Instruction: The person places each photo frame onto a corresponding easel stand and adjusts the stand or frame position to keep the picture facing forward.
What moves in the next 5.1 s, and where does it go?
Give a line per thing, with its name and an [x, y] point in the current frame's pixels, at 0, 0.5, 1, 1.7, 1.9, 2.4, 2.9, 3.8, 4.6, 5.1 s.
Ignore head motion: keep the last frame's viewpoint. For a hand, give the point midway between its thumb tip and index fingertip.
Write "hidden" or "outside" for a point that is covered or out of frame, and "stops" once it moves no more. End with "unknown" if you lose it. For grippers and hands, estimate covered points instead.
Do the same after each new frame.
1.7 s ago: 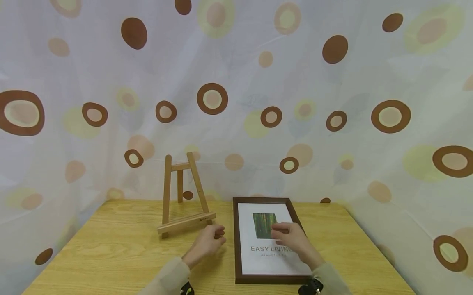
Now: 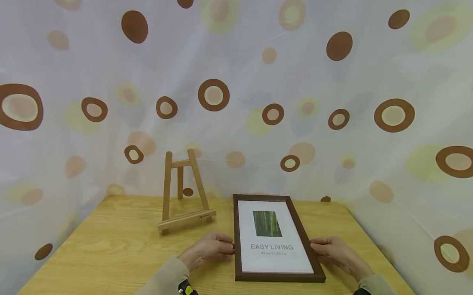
brown photo frame with forest picture: [271, 233] [271, 233] [271, 231] [269, 230] [269, 231] [266, 225] [265, 223] [263, 208] [251, 198] [246, 195]
left hand: [238, 240] [239, 241] [237, 238] [239, 240] [239, 241] [235, 241] [231, 243] [231, 238] [221, 233] [216, 230]
right hand: [313, 241] [310, 239] [312, 238] [314, 242] [314, 244] [310, 241] [308, 239] [305, 228] [292, 224] [286, 223]

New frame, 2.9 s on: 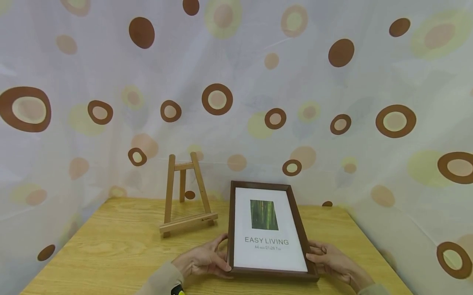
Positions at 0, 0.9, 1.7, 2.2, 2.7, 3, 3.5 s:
brown photo frame with forest picture: [267, 226] [264, 212] [253, 201] [248, 198] [238, 196] [234, 196] [227, 192]
left hand: [233, 246] [233, 242] [223, 236] [217, 232] [209, 230] [204, 230] [196, 227]
right hand: [310, 243] [306, 232] [294, 228] [287, 227] [278, 224] [274, 222] [266, 217]

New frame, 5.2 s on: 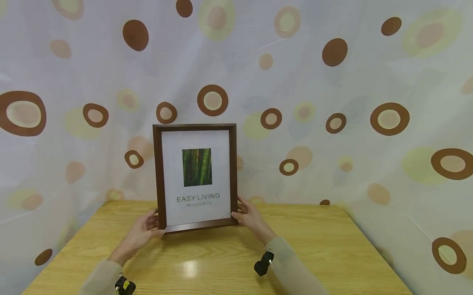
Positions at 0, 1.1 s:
brown photo frame with forest picture: [197, 178] [183, 174]
right hand: [240, 201] [227, 194]

